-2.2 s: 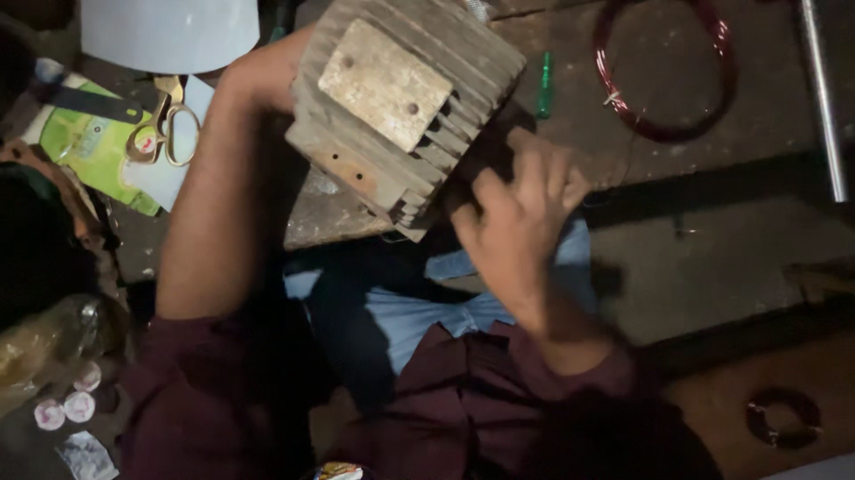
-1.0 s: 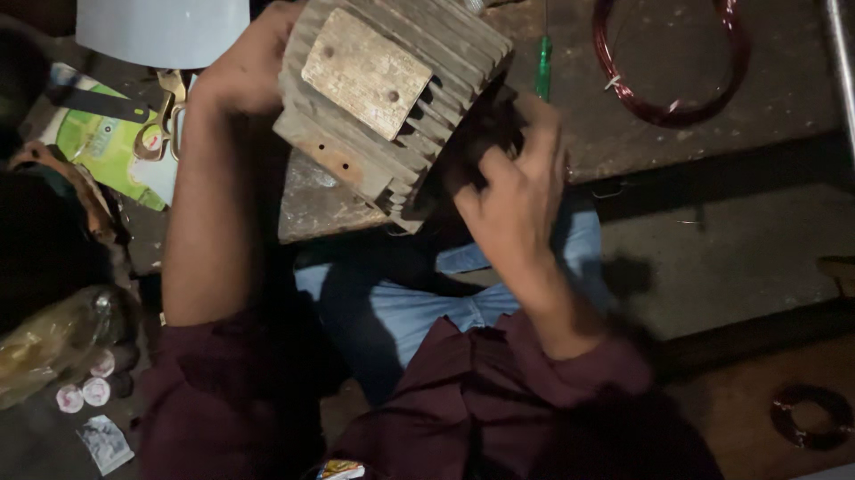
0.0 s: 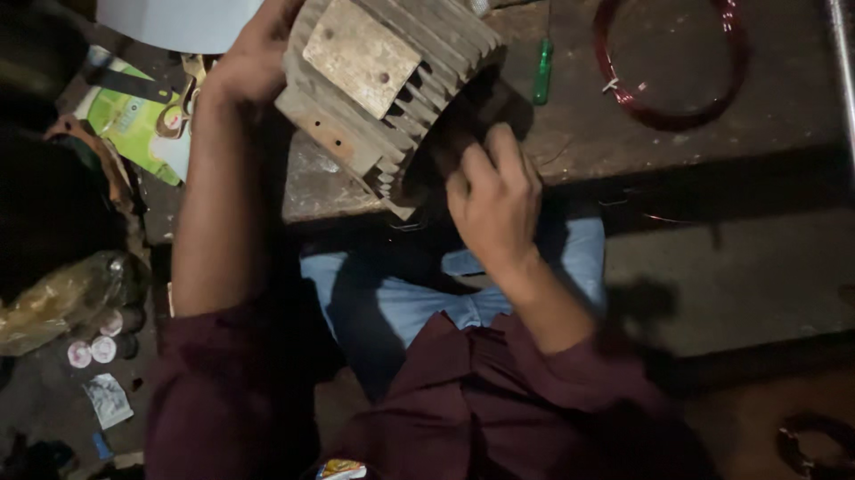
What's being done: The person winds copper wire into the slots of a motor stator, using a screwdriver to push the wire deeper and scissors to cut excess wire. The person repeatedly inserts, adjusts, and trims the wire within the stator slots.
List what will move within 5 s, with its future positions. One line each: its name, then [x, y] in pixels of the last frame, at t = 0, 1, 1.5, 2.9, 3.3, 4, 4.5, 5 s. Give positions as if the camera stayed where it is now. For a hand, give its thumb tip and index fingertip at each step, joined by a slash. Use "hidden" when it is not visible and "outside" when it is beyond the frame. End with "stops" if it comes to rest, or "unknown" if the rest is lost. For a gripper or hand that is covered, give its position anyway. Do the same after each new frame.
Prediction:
finned motor stator housing: [390, 83] [365, 84] [362, 81] [377, 98] stops
copper stator winding coil: [457, 136] [459, 129] [469, 131] [468, 152] [472, 158] [471, 151] [462, 159] [477, 158]
left hand: [339, 54]/[343, 4] [292, 24]/[309, 5] [317, 112]/[314, 32] [328, 64]/[330, 45] [321, 92]/[303, 25] [325, 80]/[315, 30] [314, 72]/[296, 28] [307, 68]/[306, 34]
right hand: [463, 172]/[471, 155] [451, 182]/[457, 174] [474, 153]/[474, 154] [443, 176]/[462, 149] [457, 187]/[460, 157] [465, 184]/[469, 155] [457, 193]/[456, 184] [476, 185]/[466, 170]

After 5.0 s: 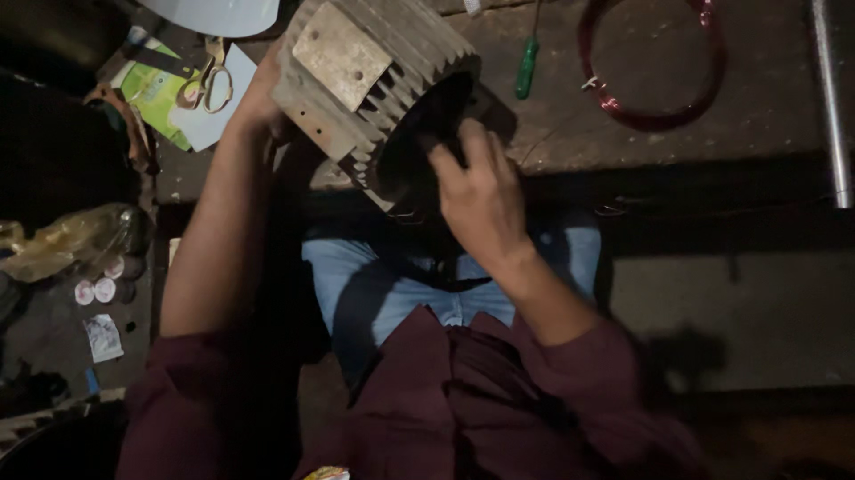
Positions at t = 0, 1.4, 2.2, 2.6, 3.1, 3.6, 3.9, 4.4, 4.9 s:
green-handled screwdriver: [529, 51] [529, 51] [529, 51] [531, 35] [626, 246] [488, 188] [487, 165] [520, 171] [508, 226]
left hand: [313, 57]/[318, 28] [303, 73]/[307, 54] [325, 79]/[317, 40] [332, 72]/[331, 39] [330, 67]/[323, 29] [319, 63]/[320, 43] [312, 61]/[309, 35] [309, 67]/[305, 40] [321, 62]/[316, 40]
right hand: [448, 165]/[438, 150] [448, 162]/[445, 145] [440, 166]/[445, 144] [504, 72]/[549, 35] [806, 404]/[781, 365] [568, 245]/[518, 237] [566, 208]/[512, 210] [609, 129]/[565, 200] [599, 253]/[557, 269]

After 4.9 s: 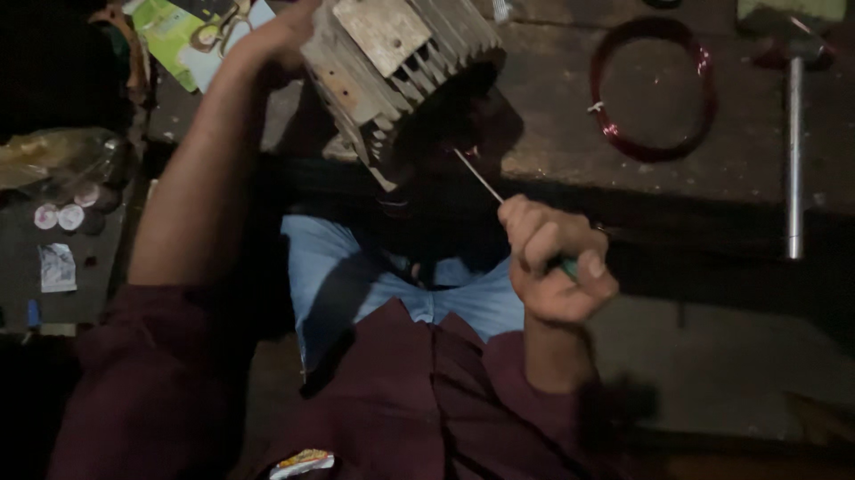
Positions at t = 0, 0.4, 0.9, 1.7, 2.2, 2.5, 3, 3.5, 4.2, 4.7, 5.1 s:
green-handled screwdriver: [514, 216] [631, 286] [593, 159] outside stops
brass-handled scissors: [224, 20] [224, 20] [224, 20] [298, 127] [275, 174] [266, 155] [286, 154] [261, 85] [249, 0] stops
small white insulation paper sheet: [220, 47] [220, 47] [220, 47] [235, 80] [235, 47] [236, 45] [248, 45] [236, 51] stops
narrow white paper strip: hidden hidden hidden hidden hidden hidden hidden [174, 52] [363, 193] [410, 227] [428, 236]
left hand: [344, 42]/[342, 21] [289, 24]/[273, 10] [184, 78]/[166, 76] [201, 96]/[183, 77] [180, 92]/[172, 71] [176, 91]/[166, 70] [188, 93]/[177, 69] [183, 80]/[176, 64] [346, 224]/[335, 181] [394, 230]/[393, 218] [402, 232]/[410, 218]
right hand: [587, 260]/[542, 274] [590, 331]/[576, 317] [318, 153]/[315, 135] [317, 156]/[314, 165] [286, 230]/[307, 234] [270, 210]/[297, 221] [294, 209]/[309, 217] [263, 123]/[286, 128] [390, 188]/[393, 174] [424, 232]/[428, 217] [441, 237]/[444, 227]

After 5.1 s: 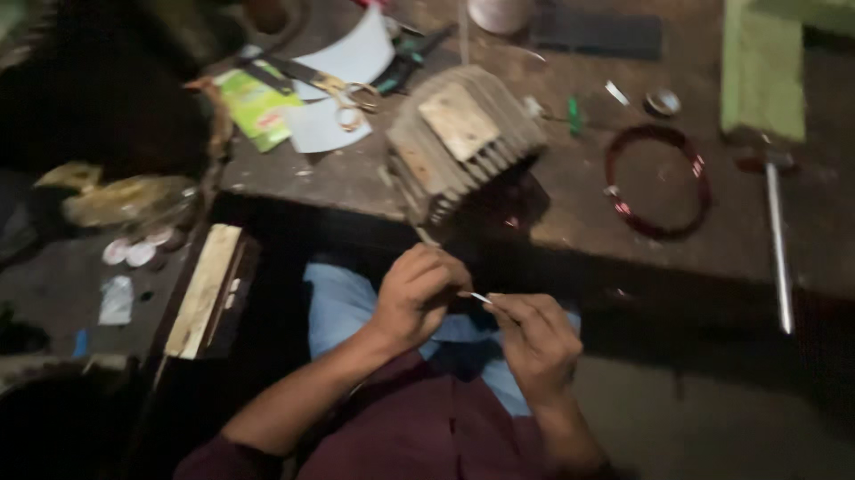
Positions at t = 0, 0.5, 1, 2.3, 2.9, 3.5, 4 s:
narrow white paper strip: [478, 297] [500, 227] hidden hidden hidden hidden hidden
copper stator winding coil: [505, 211] [508, 194] stops
left hand: [451, 292]/[463, 280] [390, 94]/[383, 111] [420, 140]/[432, 107] [405, 115]/[412, 92] [410, 125]/[422, 100] [422, 149]/[424, 119] [402, 119]/[414, 102]
right hand: [489, 299]/[495, 291] [492, 224]/[498, 216] [484, 224]/[491, 202] [482, 217]/[490, 199] [480, 233]/[500, 203] [498, 230]/[513, 213] [496, 235]/[505, 218]

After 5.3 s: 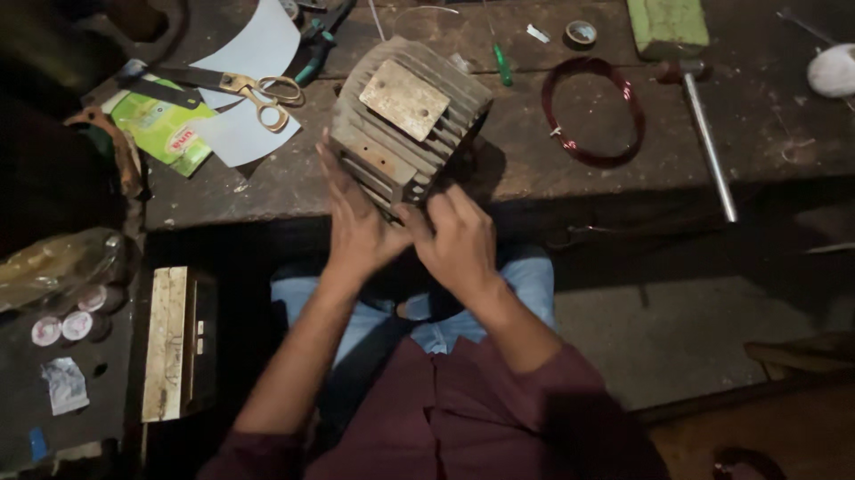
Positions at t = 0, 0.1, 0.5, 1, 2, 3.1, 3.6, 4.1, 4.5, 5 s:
finned motor stator housing: [407, 123] [408, 122] [380, 105] [390, 115] [410, 90] [375, 102] [376, 120] [390, 97] stops
red-handled pliers: hidden hidden outside hidden hidden hidden hidden hidden [205, 212] [299, 175]
left hand: [414, 207]/[316, 150] [418, 194]/[323, 146] [377, 196]/[282, 66] [396, 163]/[408, 31] [398, 33]/[410, 63] [219, 63]/[215, 48] unknown
right hand: [406, 209]/[431, 204] [401, 207]/[420, 200] [351, 178]/[379, 194] [431, 148]/[412, 151] [463, 116]/[468, 72] [462, 115]/[446, 75] [461, 123]/[451, 85] [478, 128]/[476, 74] [477, 122]/[475, 66] [467, 113]/[474, 72]

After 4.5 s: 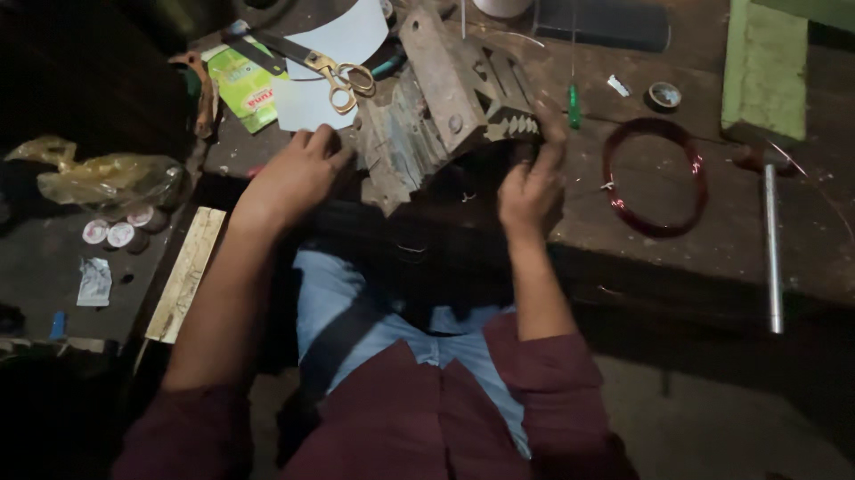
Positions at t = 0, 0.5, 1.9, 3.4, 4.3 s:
finned motor stator housing: [448, 113] [450, 115] [442, 129] [417, 132] [404, 140]
red-handled pliers: [256, 172] [347, 161] hidden [350, 165] [350, 165]
copper stator winding coil: [468, 184] [468, 184] [500, 181] [481, 187] [470, 198]
left hand: [323, 174]/[345, 153] [343, 159]/[339, 143] [430, 81]/[435, 51] [386, 115]/[399, 94] [365, 120]/[375, 100]
right hand: [530, 158]/[542, 104] [523, 146]/[539, 109] [507, 181]/[516, 168] [482, 206]/[483, 186] [475, 218]/[475, 204]

